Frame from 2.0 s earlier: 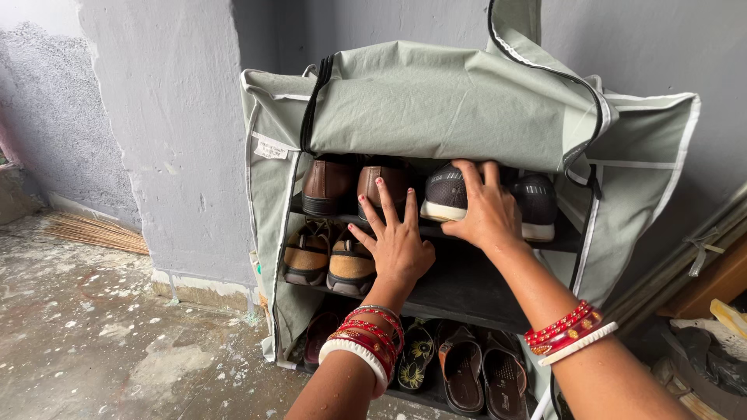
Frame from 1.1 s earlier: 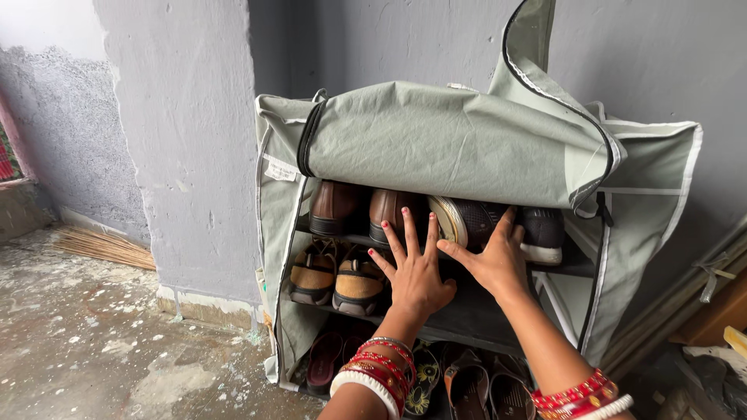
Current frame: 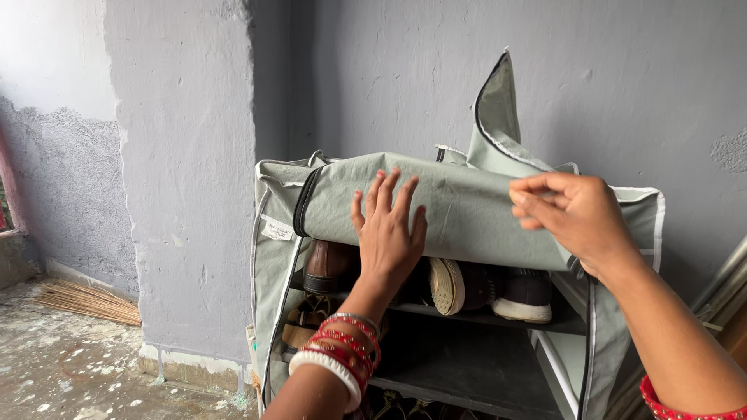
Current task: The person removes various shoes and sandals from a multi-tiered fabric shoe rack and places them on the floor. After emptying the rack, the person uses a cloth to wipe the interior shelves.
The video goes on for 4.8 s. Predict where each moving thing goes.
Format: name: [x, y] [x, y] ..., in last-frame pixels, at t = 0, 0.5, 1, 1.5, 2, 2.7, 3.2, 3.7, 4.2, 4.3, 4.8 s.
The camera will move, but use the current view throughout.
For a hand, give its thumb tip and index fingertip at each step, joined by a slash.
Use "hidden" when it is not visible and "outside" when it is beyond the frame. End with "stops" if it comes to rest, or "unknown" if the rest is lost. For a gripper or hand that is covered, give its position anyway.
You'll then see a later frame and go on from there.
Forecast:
grey-green fabric rack cover flap: [441, 208] [451, 202] [455, 211] [456, 209] [461, 202] [468, 191] [462, 200] [459, 206] [455, 209] [456, 211] [449, 207]
left hand: [421, 209]/[413, 177] [420, 202]/[403, 171] [371, 194]/[341, 163] [325, 198]/[328, 188] [327, 188]/[336, 167] [332, 169]/[343, 154] [412, 169]/[394, 184] [417, 170]/[390, 191] [392, 171]/[355, 201] [398, 165]/[357, 198] [377, 168]/[349, 181]
right hand: [519, 195]/[514, 186] [494, 192]/[495, 176] [547, 183]/[552, 160] [567, 208]/[573, 171] [595, 176]/[592, 161] [584, 178]/[583, 179] [540, 150]/[552, 154] [491, 169]/[507, 183] [486, 180]/[508, 186] [485, 179]/[509, 187] [480, 181]/[501, 192]

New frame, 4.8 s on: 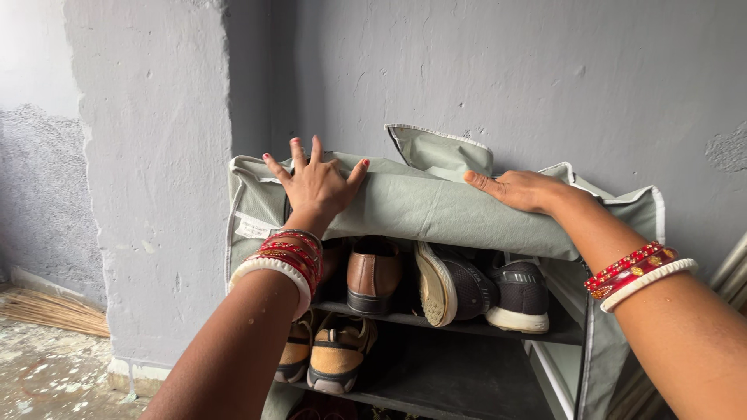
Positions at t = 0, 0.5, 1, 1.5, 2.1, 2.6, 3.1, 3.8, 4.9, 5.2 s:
black sneaker with white sole: [452, 285] [452, 285] [452, 285] [452, 285] [452, 285] [452, 285] [441, 277] [446, 284] outside outside
left hand: [361, 168]/[333, 182] [416, 179]/[395, 185] [411, 188]/[396, 154] [409, 203]/[395, 165] [395, 228]/[377, 190] [416, 290]/[395, 250] [431, 326]/[415, 288] [437, 331]/[417, 298] outside/[299, 384] outside/[201, 415]
right hand: [469, 183]/[491, 194] [477, 179]/[499, 200] [486, 161]/[501, 173] [496, 174]/[506, 176] [485, 210]/[499, 186] [468, 282]/[489, 254] [424, 295]/[473, 260] [427, 295]/[483, 271] outside/[358, 372] outside/[264, 409]

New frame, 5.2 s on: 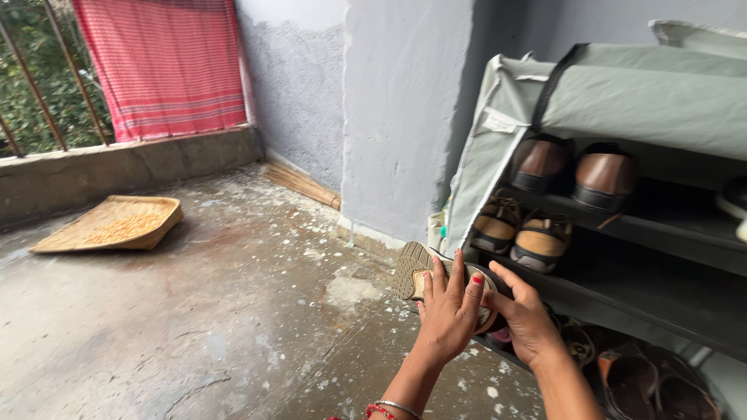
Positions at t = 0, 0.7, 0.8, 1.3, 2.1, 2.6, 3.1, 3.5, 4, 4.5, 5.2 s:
black sneaker with white sole: [441, 283] [367, 308] [359, 303] [350, 327] [360, 339] stops
tan and black lace-up shoe: [542, 240] [542, 240] [542, 240] [542, 240] [542, 240] [536, 238] [547, 246] [554, 259] [548, 278] [500, 319] [409, 303]
left hand: [482, 280]/[458, 251] [385, 316]/[357, 305] [381, 322]/[355, 310] [379, 336]/[360, 332] [449, 312]/[428, 299] [521, 283]/[495, 267] [527, 282]/[501, 268] [534, 288]/[507, 270] [528, 310]/[503, 289] [503, 333]/[469, 327] [407, 317]/[393, 316]
right hand: [483, 289]/[490, 266] [379, 326]/[392, 300] [379, 320]/[388, 300] [380, 357]/[382, 334] [435, 323]/[444, 303] [516, 252]/[554, 216] [541, 254]/[569, 234] [539, 286]/[574, 268] [538, 326]/[571, 306] [519, 364]/[533, 330] [423, 341]/[432, 314]

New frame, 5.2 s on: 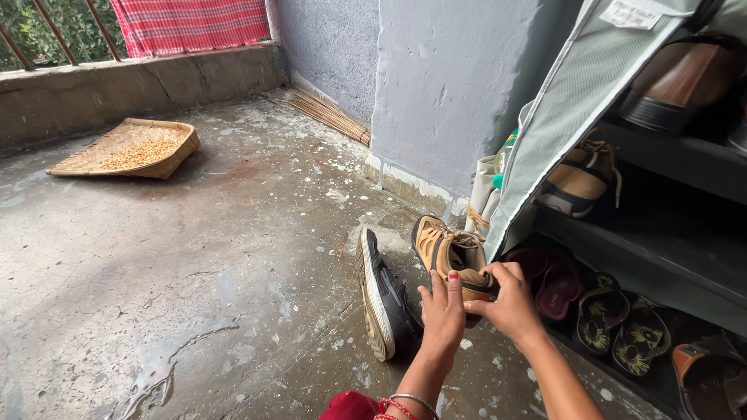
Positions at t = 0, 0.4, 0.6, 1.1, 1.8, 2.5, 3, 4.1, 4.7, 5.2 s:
tan and black lace-up shoe: [453, 259] [430, 259] [429, 261] [433, 270] stops
brown leather dress shoe: [739, 126] [739, 126] [739, 126] [739, 126] [739, 126] [739, 126] [739, 126] outside outside outside
left hand: [453, 276]/[432, 273] [449, 283]/[426, 277] [454, 288]/[431, 280] [461, 287]/[453, 284] [474, 299]/[464, 307] [499, 299]/[488, 295] [589, 252]/[572, 252] [628, 229]/[612, 226] outside/[681, 201] outside
right hand: [467, 306]/[482, 275] [445, 285]/[450, 272] [447, 282]/[448, 268] [469, 269]/[469, 250] [471, 287]/[486, 252] [502, 284]/[517, 245] [572, 230]/[625, 191] outside outside outside

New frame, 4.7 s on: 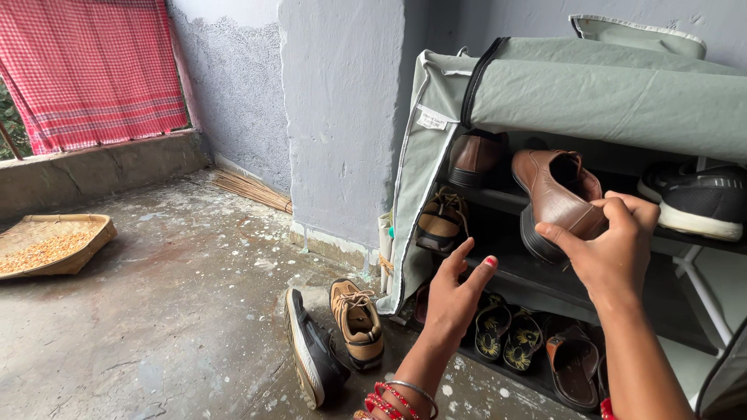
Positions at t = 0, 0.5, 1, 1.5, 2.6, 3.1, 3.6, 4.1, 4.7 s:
black sneaker with white sole: [313, 350] [313, 350] [313, 350] [313, 350] [274, 337] [278, 348] stops
brown leather dress shoe: [558, 201] [536, 243] [447, 290] [320, 309] [237, 381] stops
tan and black lace-up shoe: [441, 222] [441, 222] [441, 222] [441, 222] [441, 222] [441, 222] [441, 222] [441, 222] [426, 223]
left hand: [491, 263]/[469, 241] [534, 281]/[497, 233] [451, 275]/[416, 235] [334, 301]/[317, 280] [295, 335]/[283, 334] [320, 337]/[308, 334] [339, 339]/[323, 332] [379, 311]/[358, 288] [388, 284]/[375, 261]
right hand: [539, 230]/[591, 209] [529, 290]/[581, 266] [475, 341]/[502, 297] [349, 349]/[371, 312] [304, 376]/[317, 345] [335, 346]/[310, 344] [339, 342]/[339, 343] [393, 292]/[414, 265] [409, 242]/[429, 200]

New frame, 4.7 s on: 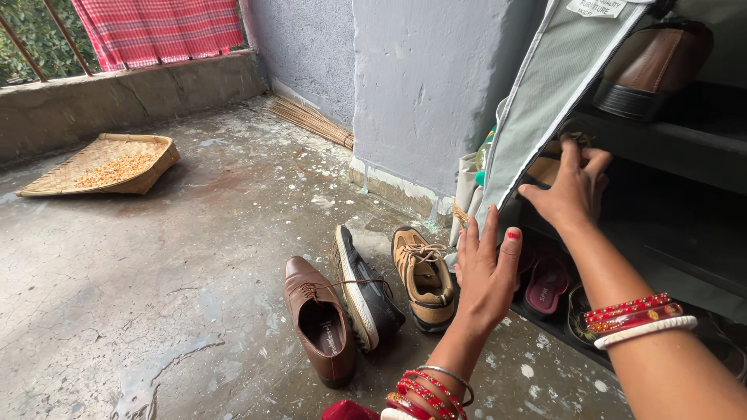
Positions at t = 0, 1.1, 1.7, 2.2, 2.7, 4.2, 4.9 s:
tan and black lace-up shoe: [549, 167] [566, 188] [574, 231] [516, 247] [469, 258] [378, 245] [378, 245]
left hand: [516, 236]/[490, 206] [532, 248]/[504, 215] [547, 268]/[518, 239] [505, 279]/[475, 247] [459, 283]/[438, 261] [429, 286]/[404, 273] [454, 300]/[429, 280]
right hand: [524, 189]/[566, 134] [555, 209]/[596, 184] [561, 285]/[614, 256] [515, 312]/[563, 277] [474, 314]/[507, 279] [417, 267]/[420, 255] [453, 288]/[455, 283]

